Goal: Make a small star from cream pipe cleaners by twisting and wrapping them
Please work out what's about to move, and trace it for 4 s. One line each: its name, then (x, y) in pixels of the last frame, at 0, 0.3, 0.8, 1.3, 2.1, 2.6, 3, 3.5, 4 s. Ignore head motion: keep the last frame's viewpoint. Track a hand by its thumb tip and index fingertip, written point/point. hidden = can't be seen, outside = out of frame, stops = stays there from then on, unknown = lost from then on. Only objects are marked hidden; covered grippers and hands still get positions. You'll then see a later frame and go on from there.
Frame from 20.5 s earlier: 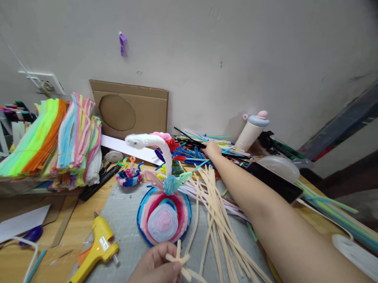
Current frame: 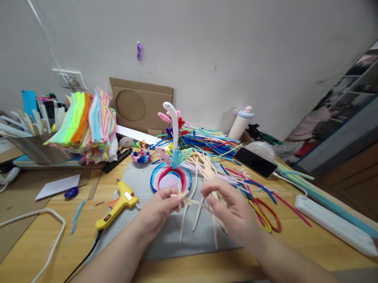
cream pipe cleaner star: (181, 197) (184, 199) (189, 203) (193, 209) (196, 218) (197, 220) (197, 215) (189, 204) (193, 217)
left hand: (184, 198)/(181, 200) (185, 199)/(185, 199) (192, 204)/(188, 205) (194, 211)/(192, 211) (188, 213)/(194, 224) (188, 216)/(198, 221) (193, 217)/(201, 214) (194, 205)/(189, 206) (194, 220)/(195, 223)
right hand: (201, 197)/(196, 192) (192, 201)/(189, 203) (197, 205)/(196, 208) (200, 211)/(199, 212) (209, 227)/(201, 220) (208, 228)/(200, 218) (208, 217)/(201, 215) (199, 210)/(193, 209) (198, 218)/(199, 218)

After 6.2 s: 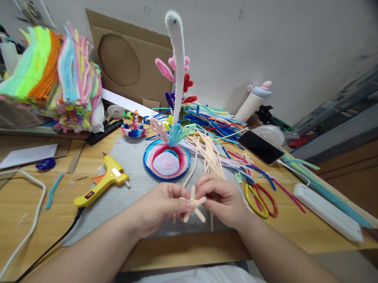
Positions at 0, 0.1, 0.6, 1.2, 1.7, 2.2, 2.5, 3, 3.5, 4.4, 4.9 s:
cream pipe cleaner star: (193, 204) (193, 205) (192, 198) (197, 191) (196, 197) (196, 200) (197, 201) (199, 198) (197, 190) stops
left hand: (198, 203)/(192, 210) (199, 205)/(192, 212) (197, 199)/(189, 200) (192, 187)/(190, 192) (189, 202)/(194, 191) (189, 203)/(194, 200) (193, 206)/(195, 202) (189, 197)/(193, 195) (191, 201)/(195, 192) (192, 200)/(191, 193) (189, 196)/(190, 192)
right hand: (198, 199)/(196, 200) (199, 200)/(196, 201) (199, 201)/(203, 205) (199, 201)/(197, 188) (199, 204)/(196, 192) (199, 207)/(199, 197) (202, 207)/(199, 197) (205, 202)/(200, 193) (196, 196)/(197, 186) (192, 196)/(196, 189) (192, 197)/(195, 187)

